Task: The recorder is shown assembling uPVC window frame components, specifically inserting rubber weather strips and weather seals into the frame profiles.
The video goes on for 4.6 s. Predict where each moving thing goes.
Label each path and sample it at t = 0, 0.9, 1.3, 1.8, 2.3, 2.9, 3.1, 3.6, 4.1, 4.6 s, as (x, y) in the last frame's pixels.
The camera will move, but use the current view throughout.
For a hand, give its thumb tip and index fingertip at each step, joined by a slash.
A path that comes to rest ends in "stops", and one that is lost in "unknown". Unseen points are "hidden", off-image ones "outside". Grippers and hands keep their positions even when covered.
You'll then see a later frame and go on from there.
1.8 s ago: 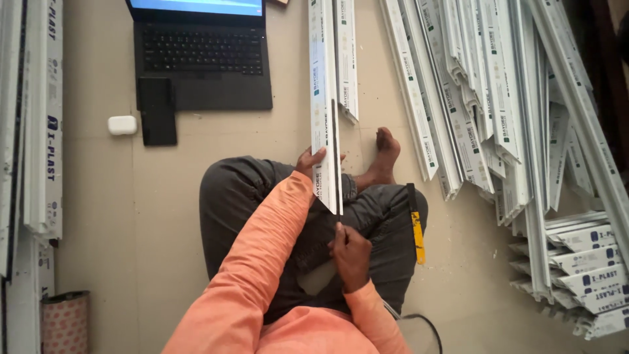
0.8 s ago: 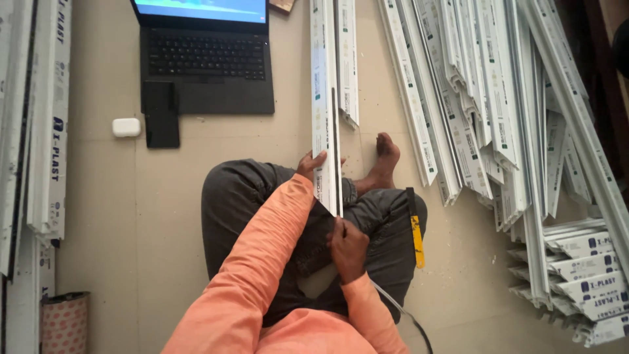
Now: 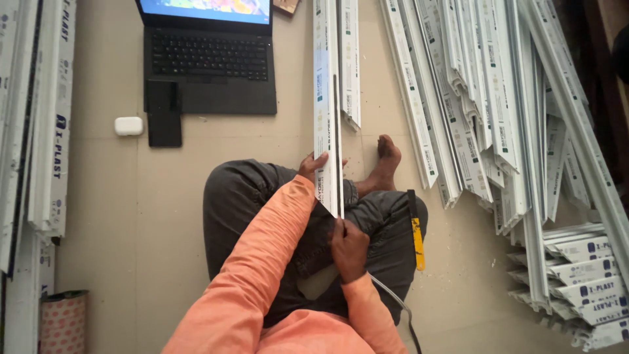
right hand: (339, 219)/(334, 228) (338, 223)/(336, 229) (338, 222)/(336, 227) (337, 221)/(334, 227) (340, 195)/(345, 190) (338, 127)/(341, 126) (335, 116)/(338, 116) (341, 201)/(344, 194) (338, 143)/(343, 144) (337, 107)/(340, 109)

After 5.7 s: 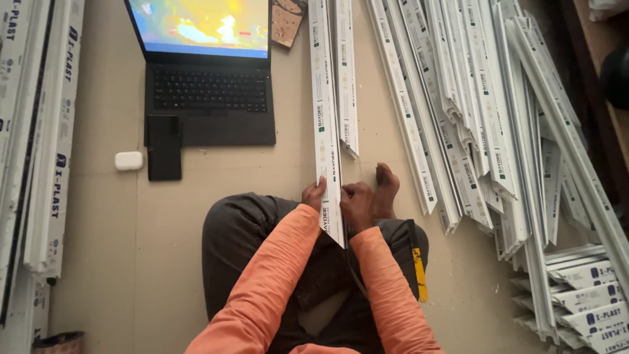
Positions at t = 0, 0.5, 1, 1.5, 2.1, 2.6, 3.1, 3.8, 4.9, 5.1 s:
white uPVC window profile: (325, 122) (327, 121) (329, 122) (329, 122) (326, 121) (325, 123) (332, 125) (341, 138) (351, 164) (351, 164)
dark weather seal strip: (348, 254) (346, 254) (347, 254) (347, 252) (346, 251) (345, 252) (351, 257) (360, 275) (361, 286) (363, 287)
yellow utility knife: (419, 267) (419, 267) (419, 267) (419, 267) (419, 267) (419, 267) (419, 267) (419, 267) (409, 259) (394, 255)
left hand: (323, 177)/(333, 181) (322, 175)/(333, 180) (322, 174)/(334, 179) (322, 174)/(334, 179) (320, 173)/(332, 180) (319, 174)/(331, 179) (324, 174)/(332, 179) (330, 174)/(332, 176) (350, 246)/(335, 238) (360, 250)/(343, 244)
right hand: (340, 189)/(342, 186) (342, 188)/(346, 186) (342, 183)/(346, 181) (343, 177)/(345, 177) (338, 163)/(342, 164) (337, 162)/(340, 163) (351, 261)/(349, 258) (399, 264)/(407, 258) (410, 259)/(406, 251) (393, 255)/(390, 247)

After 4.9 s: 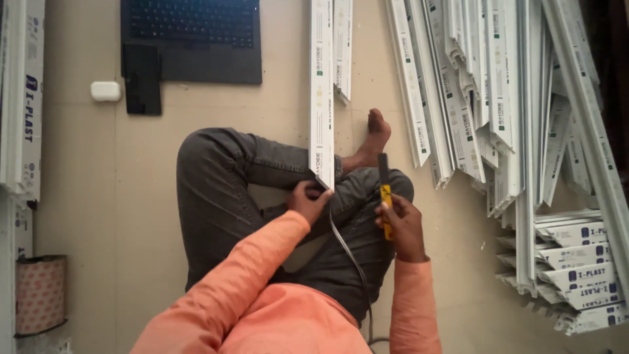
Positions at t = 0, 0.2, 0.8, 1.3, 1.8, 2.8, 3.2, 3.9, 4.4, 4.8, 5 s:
dark weather seal strip: (335, 230) (337, 231) (332, 224) (332, 225) (331, 225) (348, 226) (348, 226) (355, 219) (353, 221) (353, 217) (346, 215)
yellow utility knife: (386, 205) (372, 200) (357, 200) (355, 203) (344, 193) (389, 205) (409, 210) (415, 209) stops
left hand: (328, 192)/(313, 185) (338, 196)/(322, 191) (330, 193)/(324, 189) (328, 192)/(325, 190) (326, 191)/(324, 189) (311, 197)/(307, 187) (339, 141)/(312, 118) (334, 132)/(334, 130) (327, 133)/(328, 129) (327, 122)/(330, 128) (330, 130)/(328, 132)
right hand: (386, 203)/(383, 196) (369, 200)/(368, 192) (358, 194)/(352, 193) (356, 195)/(348, 194) (348, 195)/(348, 189) (398, 218)/(398, 205) (382, 194)/(388, 184) (345, 178)/(345, 174) (342, 164)/(349, 174) (343, 225)/(353, 221) (345, 222)/(349, 213)

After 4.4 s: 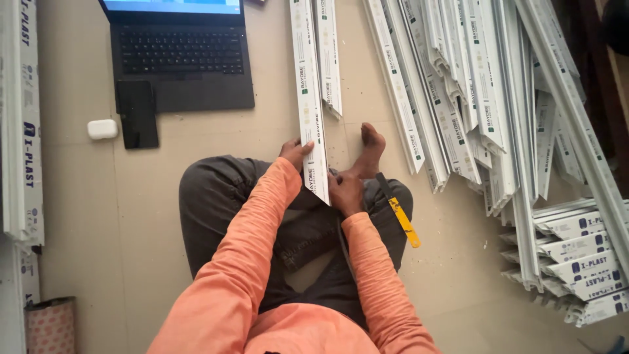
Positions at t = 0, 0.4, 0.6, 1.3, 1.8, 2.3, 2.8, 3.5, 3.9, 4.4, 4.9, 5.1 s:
white uPVC window profile: (308, 98) (307, 98) (303, 100) (304, 108) (306, 117) (306, 120) (307, 119) stops
dark weather seal strip: (340, 230) (339, 226) (332, 224) (331, 220) (314, 217) (312, 217) (311, 215) (312, 216) (312, 215) (312, 214) (310, 211) (312, 219)
left hand: (311, 143)/(313, 139) (310, 132)/(314, 137) (312, 140)/(311, 142) (315, 143)/(322, 137) (312, 138)/(325, 132) (313, 142)/(325, 135) stops
right hand: (326, 173)/(334, 183) (329, 235)/(340, 230) (332, 231)/(335, 221) (333, 227)/(330, 220) (318, 223)/(313, 219) (316, 219)/(311, 221) (313, 219)/(310, 222) (315, 221)/(311, 222) (316, 222)/(312, 224) (315, 217)/(311, 219) (312, 212)/(319, 200) (314, 227)/(311, 228)

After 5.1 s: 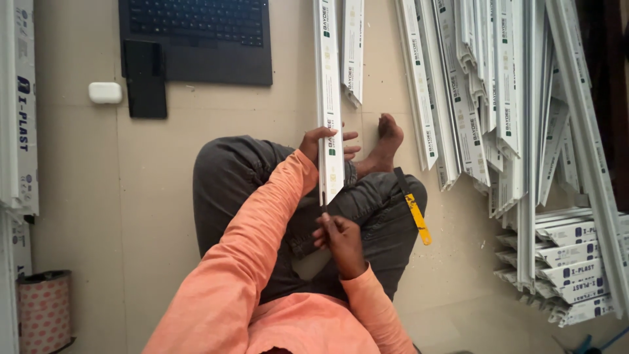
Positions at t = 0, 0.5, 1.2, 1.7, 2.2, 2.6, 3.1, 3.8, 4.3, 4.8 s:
white uPVC window profile: (328, 98) (329, 95) (331, 91) (331, 91) (330, 89) (332, 88) (332, 88) (331, 83) (338, 64) (340, 58)
dark weather seal strip: (324, 208) (325, 204) (324, 200) (324, 206) (325, 206) (327, 207) (328, 206) (329, 205) (340, 181) (339, 169)
left hand: (331, 131)/(343, 122) (334, 130)/(345, 121) (334, 130)/(345, 120) (333, 130)/(346, 121) (333, 129)/(346, 121) (334, 130)/(347, 122) (336, 130)/(349, 122) (332, 125)/(348, 124) (331, 117)/(355, 118) (332, 111)/(355, 106)
right hand: (325, 217)/(320, 217) (324, 216)/(317, 223) (324, 209)/(315, 219) (326, 212)/(316, 220) (325, 214)/(317, 221) (324, 217)/(318, 225) (329, 210)/(322, 219) (334, 210)/(327, 220) (341, 187)/(334, 199) (341, 169)/(333, 181)

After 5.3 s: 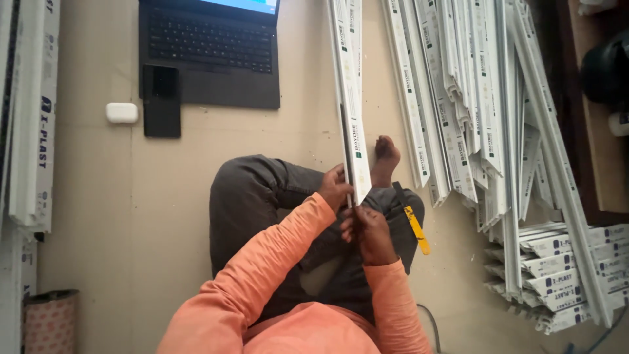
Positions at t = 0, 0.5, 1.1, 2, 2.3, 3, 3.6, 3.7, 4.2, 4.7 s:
white uPVC window profile: (352, 100) (355, 109) (363, 106) (355, 128) (352, 125) (353, 126) (349, 126) (349, 126) (348, 125) (344, 139)
dark weather seal strip: (354, 205) (356, 223) (371, 224) (350, 228) (340, 218) (345, 208) (344, 215) (346, 215) (349, 220) (354, 295)
left hand: (353, 186)/(360, 168) (352, 182)/(347, 184) (355, 131)/(352, 137) (347, 196)/(344, 191) (339, 152)/(330, 150) (349, 166)/(341, 164) (344, 151)/(335, 153) (344, 150)/(336, 153) (346, 151)/(339, 155) (344, 219)/(333, 204)
right hand: (362, 206)/(350, 214) (376, 176)/(383, 168) (384, 180)/(376, 185) (371, 230)/(358, 229) (363, 228)/(352, 229) (361, 236)/(345, 237) (353, 235)/(339, 240) (351, 235)/(336, 237) (348, 239)/(329, 237) (398, 247)/(400, 238)

